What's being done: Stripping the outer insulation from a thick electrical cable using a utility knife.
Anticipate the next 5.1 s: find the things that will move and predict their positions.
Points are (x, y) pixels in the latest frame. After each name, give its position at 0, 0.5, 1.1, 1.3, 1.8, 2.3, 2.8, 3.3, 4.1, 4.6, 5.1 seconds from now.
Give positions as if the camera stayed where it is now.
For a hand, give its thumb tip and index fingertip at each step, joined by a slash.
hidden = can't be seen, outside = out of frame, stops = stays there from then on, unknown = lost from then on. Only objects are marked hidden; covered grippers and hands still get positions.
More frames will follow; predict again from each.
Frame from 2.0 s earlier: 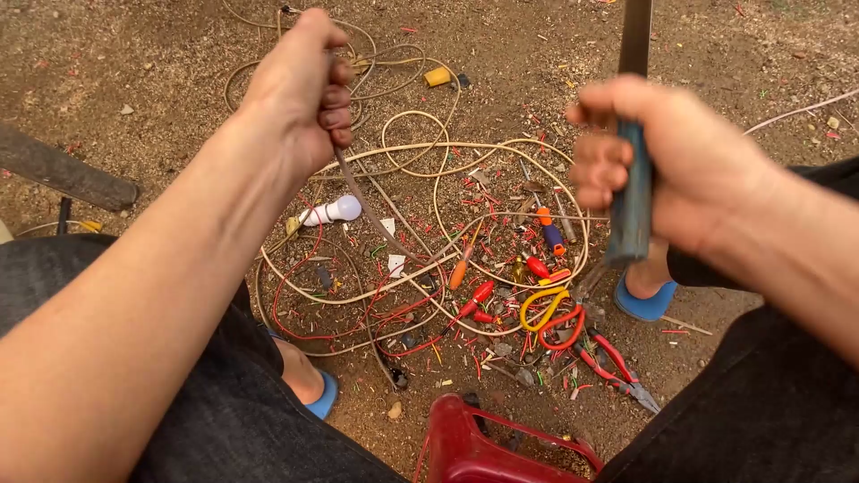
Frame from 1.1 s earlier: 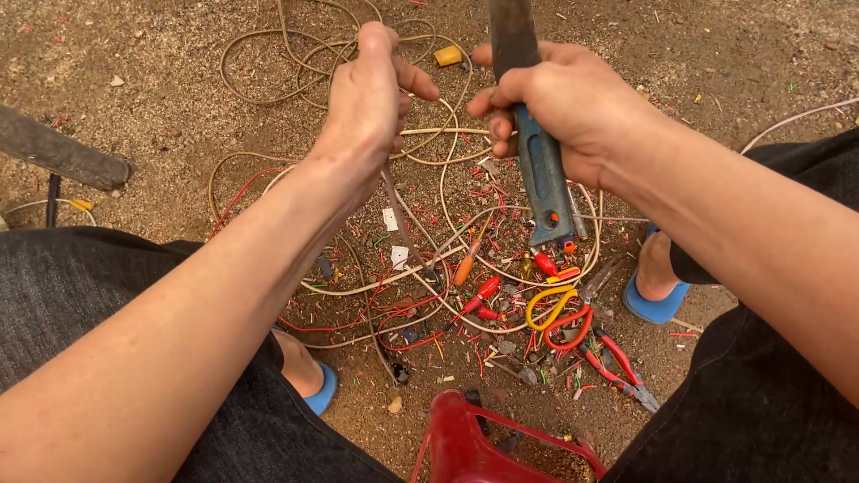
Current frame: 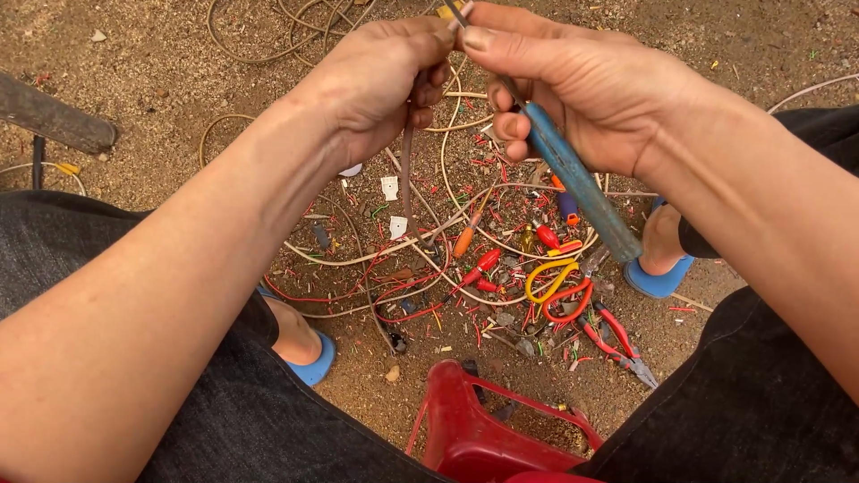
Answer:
blue-handled knife: (532, 111) (543, 110) (560, 83) (599, 52) outside (605, 29) (582, 62) (521, 128) (523, 139) (526, 142) (557, 130)
thick pale pink electrical cable: (408, 137) (363, 159) (430, 152) (431, 158) (447, 124) (362, 182) (359, 172) (377, 173) (365, 189) (387, 194) (384, 152)
left hand: (452, 44)/(465, 49) (457, 52)/(472, 59) (496, 66)/(502, 121) (505, 63)/(518, 106) (490, 40)/(498, 91) (463, 75)/(480, 132) (440, 106)/(438, 145) (477, 93)/(477, 135) (476, 120)/(474, 162) (470, 111)/(482, 140) (435, 87)/(458, 93)
right hand: (464, 52)/(458, 28) (493, 13)/(504, 60) outside/(492, 11) outside outside unknown

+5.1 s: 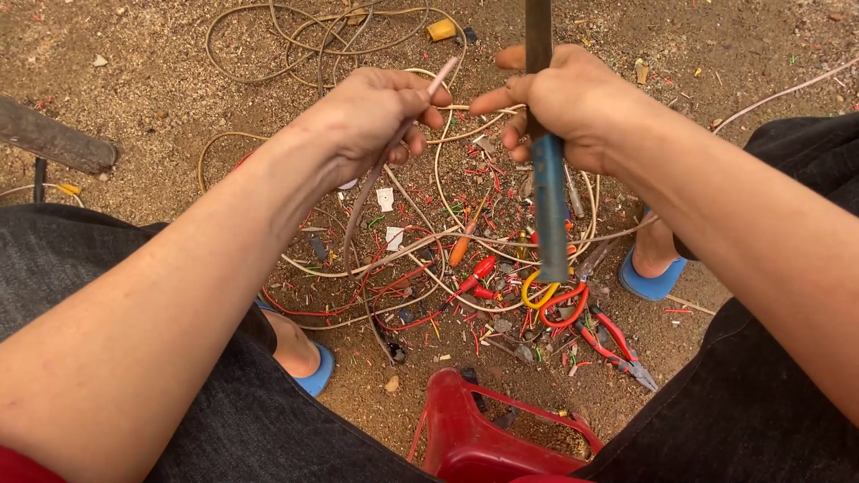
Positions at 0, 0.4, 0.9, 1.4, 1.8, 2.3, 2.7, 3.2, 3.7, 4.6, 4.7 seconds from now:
blue-handled knife: (545, 138) (528, 180) (527, 185) (529, 186) (528, 183) (531, 175) (527, 160) (530, 174) stops
thick pale pink electrical cable: (378, 164) (398, 171) (417, 173) (386, 195) (392, 187) (389, 173) (394, 166) (407, 169) (395, 173) (389, 177) (388, 177)
left hand: (426, 100)/(449, 105) (426, 122)/(449, 106) (449, 119)/(468, 123) (455, 117)/(471, 121) (452, 114)/(467, 113) (449, 63)/(455, 89) (428, 112)/(406, 104) (445, 89)/(468, 79) (455, 90)/(447, 107) (459, 91)/(443, 120) (455, 97)/(448, 117)
right hand: (500, 79)/(502, 66) (458, 90)/(468, 105) (441, 124)/(445, 95) (441, 125)/(442, 94) (444, 115)/(453, 76) (442, 98)/(446, 56) (442, 108)/(443, 33) (442, 105)/(441, 59) (436, 107)/(442, 71) (438, 115)/(434, 93) (435, 122)/(439, 84)

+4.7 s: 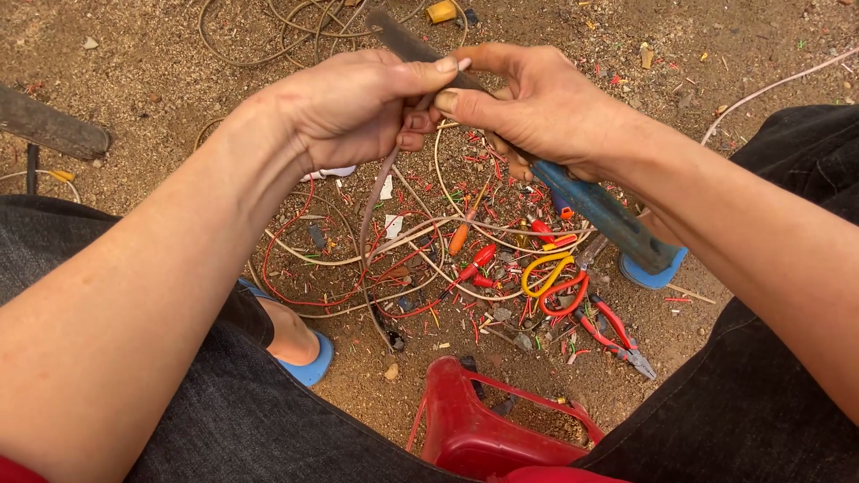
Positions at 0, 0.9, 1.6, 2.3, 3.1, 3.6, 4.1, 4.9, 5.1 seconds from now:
blue-handled knife: (537, 164) (541, 156) (540, 155) (560, 101) (514, 154) (520, 145) stops
thick pale pink electrical cable: (389, 161) (404, 157) (406, 155) (396, 158) (386, 174) (389, 170) (390, 165) (397, 162) (398, 160)
left hand: (460, 77)/(453, 98) (471, 49)/(453, 82) (469, 56)/(460, 80) (446, 89)/(465, 86) (458, 100)/(469, 104) (443, 38)/(451, 86) (452, 35)/(453, 93) (456, 32)/(447, 95) (457, 28)/(447, 96)
right hand: (439, 103)/(443, 63) (468, 106)/(452, 22) (477, 112)/(455, 26) (529, 13)/(511, 72) (438, 93)/(445, 89) (444, 81)/(452, 75) (445, 77)/(449, 76) (444, 75)/(458, 95) (444, 72)/(458, 92)

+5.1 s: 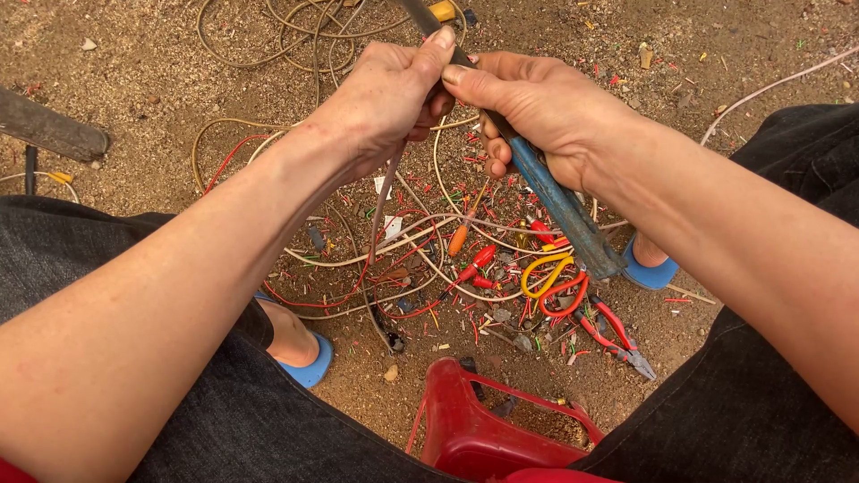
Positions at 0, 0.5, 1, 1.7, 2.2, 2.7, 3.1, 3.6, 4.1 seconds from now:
blue-handled knife: (518, 142) (518, 141) (516, 143) (508, 146) (537, 107) (535, 112) (521, 132) (538, 115) (538, 122)
thick pale pink electrical cable: (396, 161) (395, 160) (397, 160) (396, 163) (391, 152) (365, 158) (353, 172) (356, 169) (358, 165)
left hand: (454, 29)/(444, 97) (455, 25)/(445, 92) (457, 26)/(451, 92) (451, 33)/(456, 92) (433, 1)/(477, 64) (448, 44)/(461, 71) (432, 53)/(419, 85) (446, 42)/(461, 67) (444, 40)/(460, 73)
right hand: (441, 74)/(456, 93) (442, 70)/(461, 93) (443, 71)/(462, 91) (441, 74)/(466, 102) outside/(472, 62) (477, 11)/(472, 36) (447, 60)/(435, 23) (468, 17)/(463, 42) (461, 27)/(452, 63)

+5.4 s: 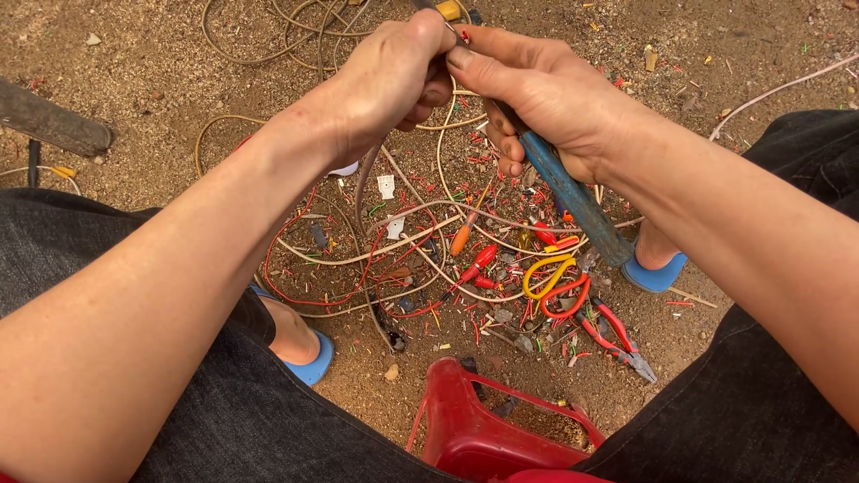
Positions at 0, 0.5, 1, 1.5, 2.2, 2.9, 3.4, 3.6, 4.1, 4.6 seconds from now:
blue-handled knife: (528, 138) (521, 136) (518, 141) (515, 151) (547, 140) (560, 125) (532, 143) (519, 150) (516, 153) (512, 160)
thick pale pink electrical cable: (369, 160) (364, 163) (349, 179) (331, 181) (321, 200) (342, 168) (351, 170) (352, 172) (346, 174) (348, 180)
left hand: (440, 42)/(427, 65) (441, 34)/(423, 79) (441, 28)/(428, 84) (438, 45)/(412, 88) (412, 56)/(401, 126) (395, 32)/(433, 89) (433, 50)/(449, 80) (433, 52)/(438, 85) (431, 55)/(431, 89) (433, 69)/(432, 106)
right hand: (449, 62)/(435, 35) (445, 57)/(432, 52) (443, 60)/(433, 61) (437, 76)/(440, 97) (495, 80)/(503, 88) (507, 14)/(452, 43) (456, 61)/(438, 58) (445, 79)/(429, 48) (442, 83)/(423, 49) (433, 88)/(428, 59)

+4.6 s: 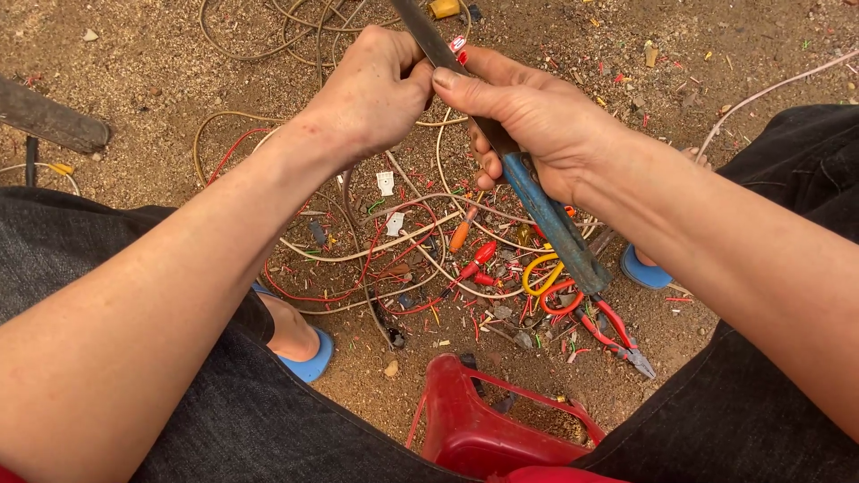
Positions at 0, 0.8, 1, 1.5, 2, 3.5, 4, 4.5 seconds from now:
blue-handled knife: (513, 157) (516, 155) (513, 155) (515, 156) (530, 125) (525, 138) (526, 131) (521, 136)
thick pale pink electrical cable: (348, 177) (356, 182) (355, 183) (361, 179) (356, 182) (328, 193) (338, 185) (341, 182)
left hand: (433, 64)/(432, 103) (445, 83)/(436, 109) (449, 86)/(438, 116) (451, 91)/(443, 118) (461, 70)/(485, 92) (446, 77)/(451, 114) (426, 68)/(454, 94) (419, 73)/(443, 101)
right hand: (433, 84)/(428, 55) (440, 82)/(448, 76) (441, 86)/(449, 80) (443, 81)/(457, 85) (475, 20)/(474, 58) (452, 58)/(441, 93) (471, 32)/(430, 82) (468, 48)/(464, 91)

